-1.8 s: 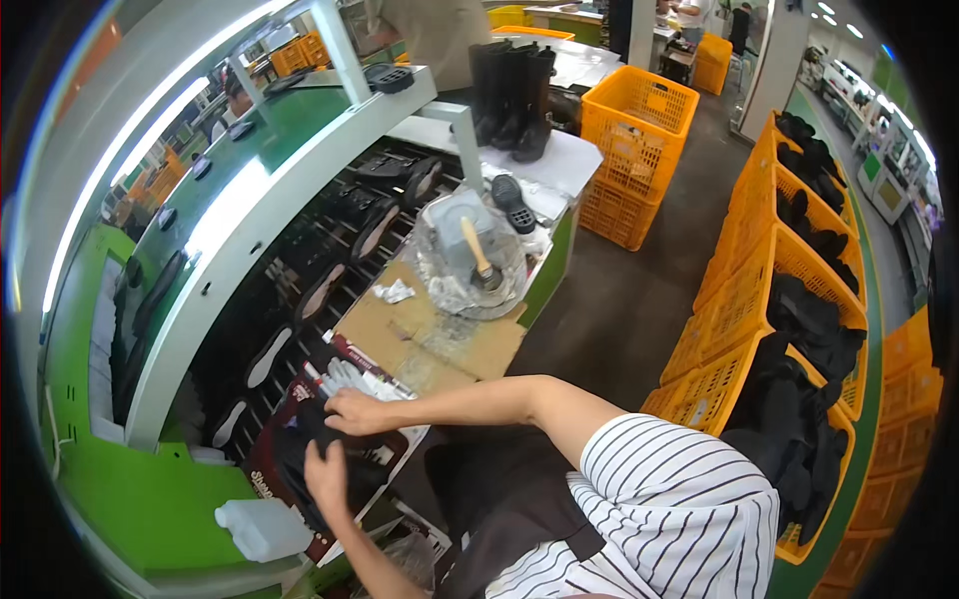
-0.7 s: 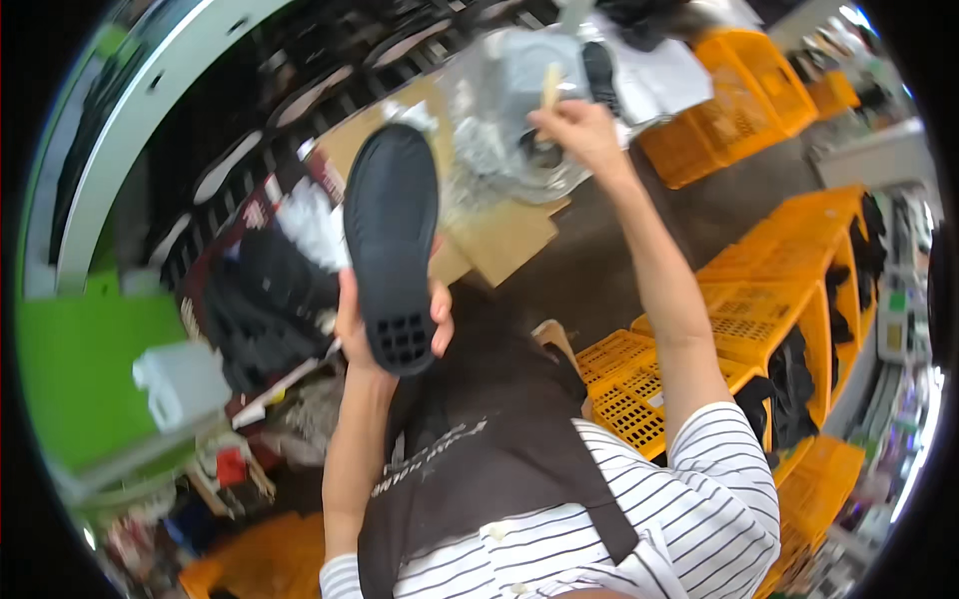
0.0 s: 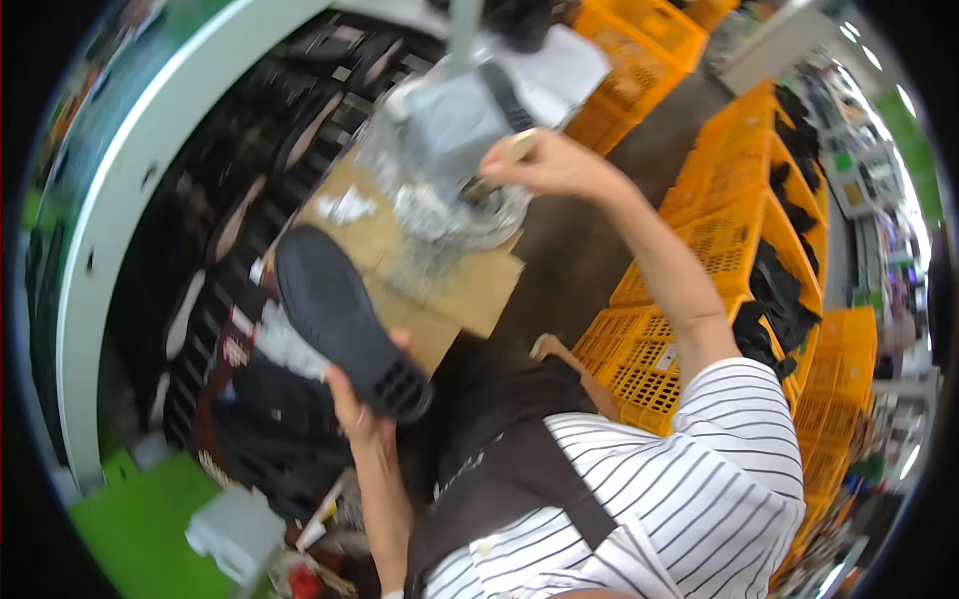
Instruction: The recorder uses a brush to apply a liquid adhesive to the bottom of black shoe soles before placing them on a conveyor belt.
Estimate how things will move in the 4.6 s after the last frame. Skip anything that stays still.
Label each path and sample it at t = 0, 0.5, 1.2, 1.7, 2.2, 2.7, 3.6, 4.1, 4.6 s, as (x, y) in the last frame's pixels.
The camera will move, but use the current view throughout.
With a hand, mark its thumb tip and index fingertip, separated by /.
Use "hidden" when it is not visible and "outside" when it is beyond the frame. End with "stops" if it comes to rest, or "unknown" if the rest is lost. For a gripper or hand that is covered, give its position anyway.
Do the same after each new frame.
paintbrush with cream handle: (501, 165) (529, 190) (549, 200) (464, 285) (413, 353) (403, 366) (395, 288) (387, 345) (397, 400)
black shoe sole: (351, 322) (379, 327) (342, 321) (338, 350) (360, 358) (376, 349) (374, 388) (363, 399) (346, 396)
left hand: (318, 368)/(376, 332) (417, 337)/(384, 290) (396, 310)/(339, 271) (400, 311)/(321, 279) (409, 329)/(346, 277) (445, 351)/(388, 291) (364, 431)/(404, 377) (317, 413)/(378, 378) (302, 402)/(339, 367)
right hand: (487, 174)/(490, 178) (509, 190)/(515, 195) (533, 195)/(535, 196) (465, 295)/(459, 276) (407, 366)/(396, 351) (399, 386)/(389, 366) (383, 295)/(376, 287) (374, 358)/(366, 350) (385, 414)/(378, 407)

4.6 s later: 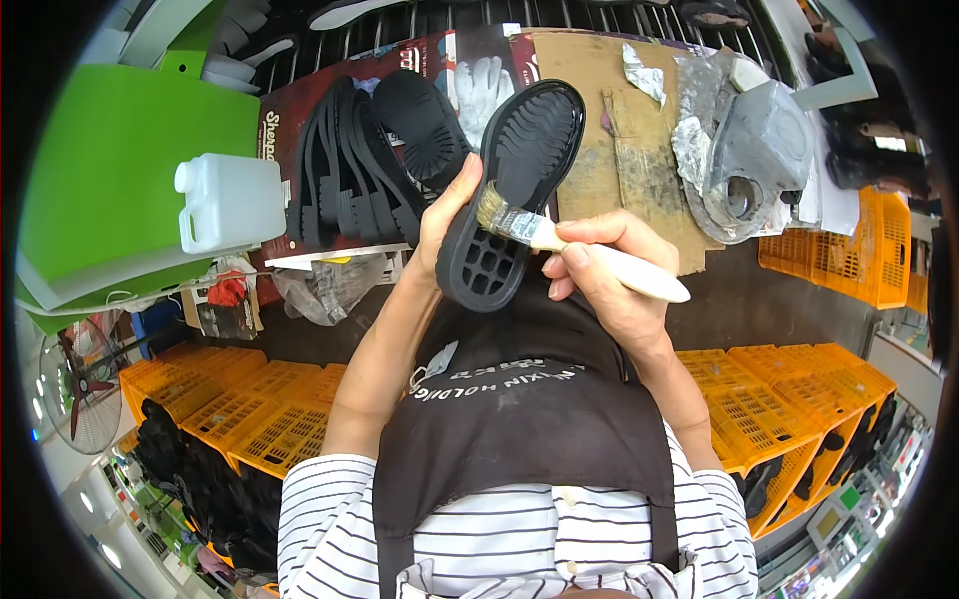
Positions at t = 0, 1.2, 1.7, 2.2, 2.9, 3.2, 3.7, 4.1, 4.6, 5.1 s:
paintbrush with cream handle: (577, 249) (570, 268) (564, 262) (660, 247) (661, 211) (641, 214) (618, 210) (626, 196) (624, 156) (586, 211)
black shoe sole: (511, 192) (526, 260) (533, 274) (504, 244) (520, 251) (516, 234) (512, 240) (516, 223) (511, 221) (493, 185)
left hand: (465, 152)/(536, 165) (553, 218)/(570, 276) (542, 289)/(561, 282) (494, 182)/(531, 253) (496, 196)/(549, 243) (483, 197)/(540, 221) (474, 200)/(539, 240) (478, 202)/(529, 211) (471, 196)/(529, 205) (466, 185)/(501, 148)
right hand: (566, 249)/(560, 235) (580, 292)/(564, 269) (576, 285)/(555, 276) (661, 264)/(646, 253) (644, 213)/(641, 200) (623, 211)/(619, 211) (606, 219)/(599, 196) (604, 213)/(599, 199) (606, 162)/(596, 149) (561, 204)/(560, 197)

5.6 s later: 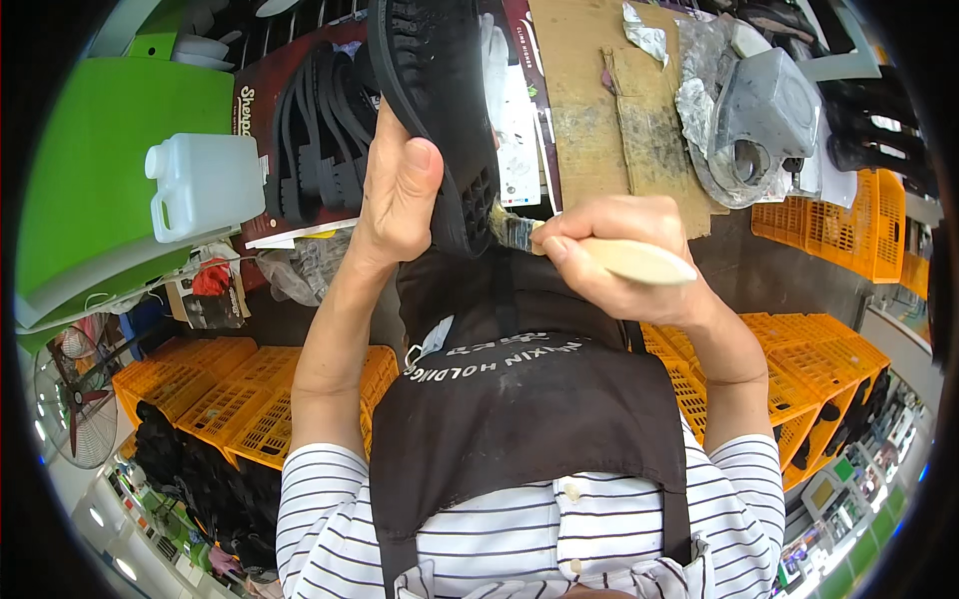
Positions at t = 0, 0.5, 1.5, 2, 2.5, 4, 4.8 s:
paintbrush with cream handle: (584, 250) (553, 189) (636, 129) (657, 122) (752, 169) (656, 124) (667, 154)
black shoe sole: (442, 120) (440, 102) (489, 183) (501, 164) hidden hidden hidden
left hand: (426, 136)/(453, 76) (405, 140)/(454, 81) (450, 144)/(518, 167) (471, 148)/(515, 126) unknown
right hand: (557, 245)/(552, 238) (577, 153)/(550, 170) (628, 137)/(614, 115) (645, 106)/(629, 118) (761, 161)/(744, 153) (658, 111)/(648, 118) (664, 145)/(653, 145)

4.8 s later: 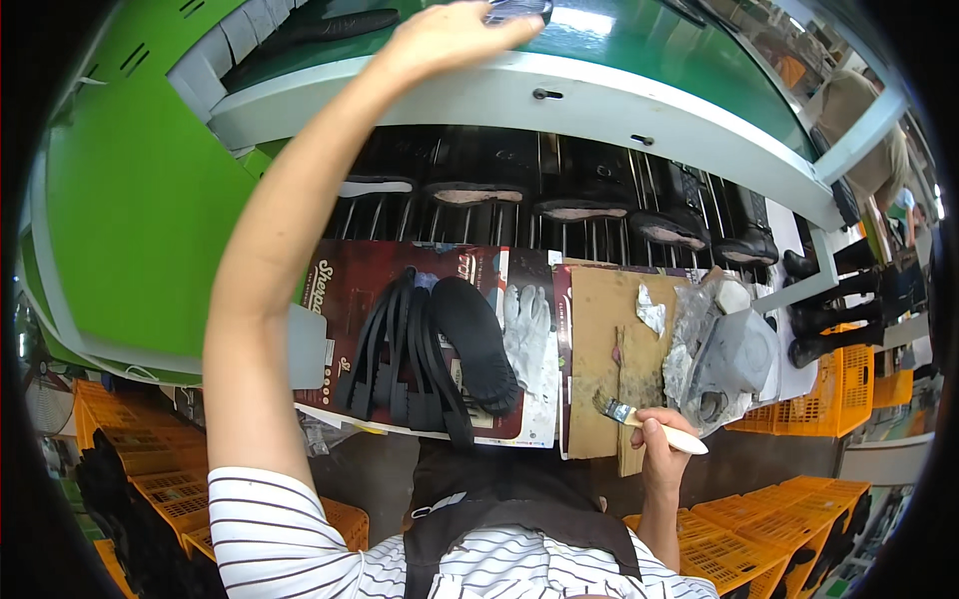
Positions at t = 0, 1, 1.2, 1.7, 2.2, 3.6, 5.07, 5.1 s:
paintbrush with cream handle: (649, 425) (670, 449) (669, 447) (678, 462) (684, 455) (746, 428) (711, 459) (709, 456)
black shoe sole: (517, 12) (485, 7) (489, 7) hidden hidden hidden hidden hidden
black shoe sole: (475, 341) (475, 341) (475, 341) (475, 341) (470, 334) (389, 341) (623, 400) (624, 402)
left hand: (525, 36)/(486, 3) (524, 42)/(458, 30) (513, 42)/(460, 31) (516, 37)/(451, 8) (521, 373)/(481, 327) (380, 404)/(437, 328) (659, 432)/(665, 371) (659, 433)/(667, 374)
right hand: (647, 420)/(640, 418) (668, 442)/(660, 439) (667, 440)/(659, 436) (680, 458)/(673, 449) (681, 445)/(675, 439) (743, 417)/(738, 417) (721, 459)/(715, 447) (716, 455)/(711, 444)

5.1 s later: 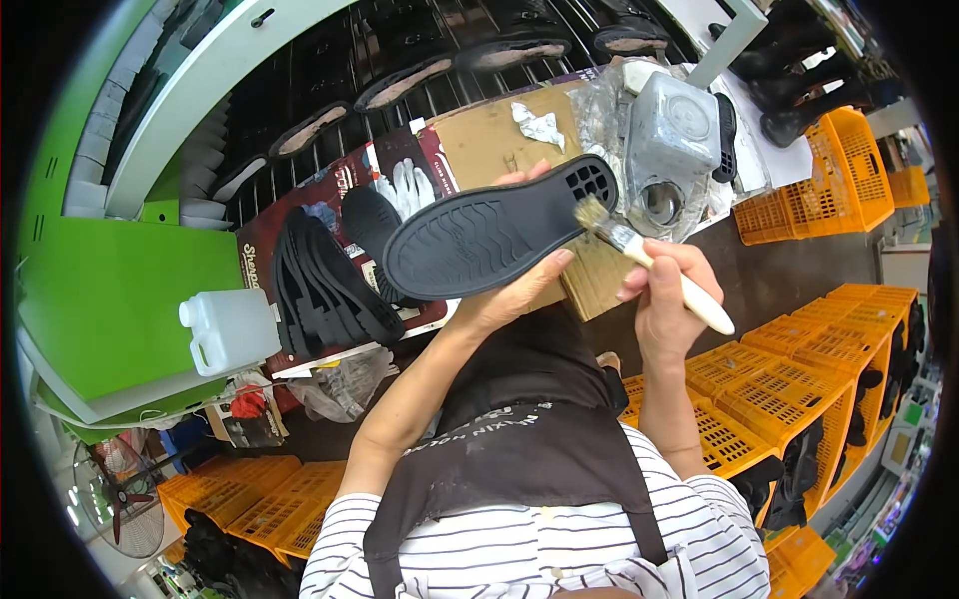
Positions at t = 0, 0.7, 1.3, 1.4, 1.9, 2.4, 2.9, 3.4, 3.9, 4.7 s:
paintbrush with cream handle: (650, 262) (612, 241) (579, 224) (580, 216) (545, 243) (507, 289) (500, 324) (507, 347) (501, 352) (546, 308)
black shoe sole: (501, 229) (526, 257) (528, 269) (522, 271) (481, 282) (453, 265) (439, 263) (480, 308) (479, 340) (462, 314)
left hand: (566, 252)/(529, 175) (584, 292)/(584, 237) (535, 339)/(542, 306) (521, 329)/(542, 289) (434, 267)/(508, 296) (406, 243)/(479, 258) (397, 234)/(462, 239) (470, 263)/(506, 274) (503, 304)/(522, 343) (452, 253)/(493, 313)

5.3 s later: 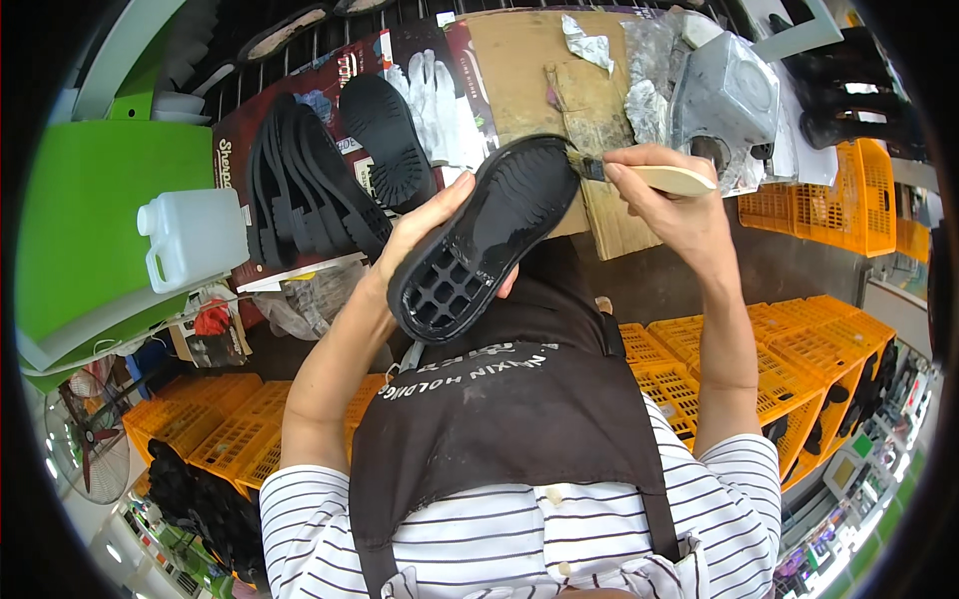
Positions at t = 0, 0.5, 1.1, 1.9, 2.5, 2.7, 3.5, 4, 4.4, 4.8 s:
paintbrush with cream handle: (638, 174) (585, 198) (600, 192) (586, 177) (554, 251) (551, 260) (620, 188) (647, 179) (675, 206) (764, 205)
black shoe sole: (485, 237) (486, 210) (486, 218) (477, 222) (438, 162) (428, 161) (458, 190) hidden hidden hidden
left hand: (457, 169)/(529, 225) (440, 159)/(519, 199) (450, 182)/(513, 213) (436, 176)/(509, 217) (413, 157)/(443, 117) (397, 159)/(432, 115) (409, 182)/(485, 176) unknown
right hand: (614, 172)/(615, 167) (560, 204)/(560, 184) (575, 201)/(564, 185) (575, 180)/(557, 160) (525, 248)/(519, 236) (517, 258)/(509, 250) (652, 156)/(632, 162) (673, 156)/(652, 161) (689, 192)/(670, 192) (760, 185)/(750, 185)

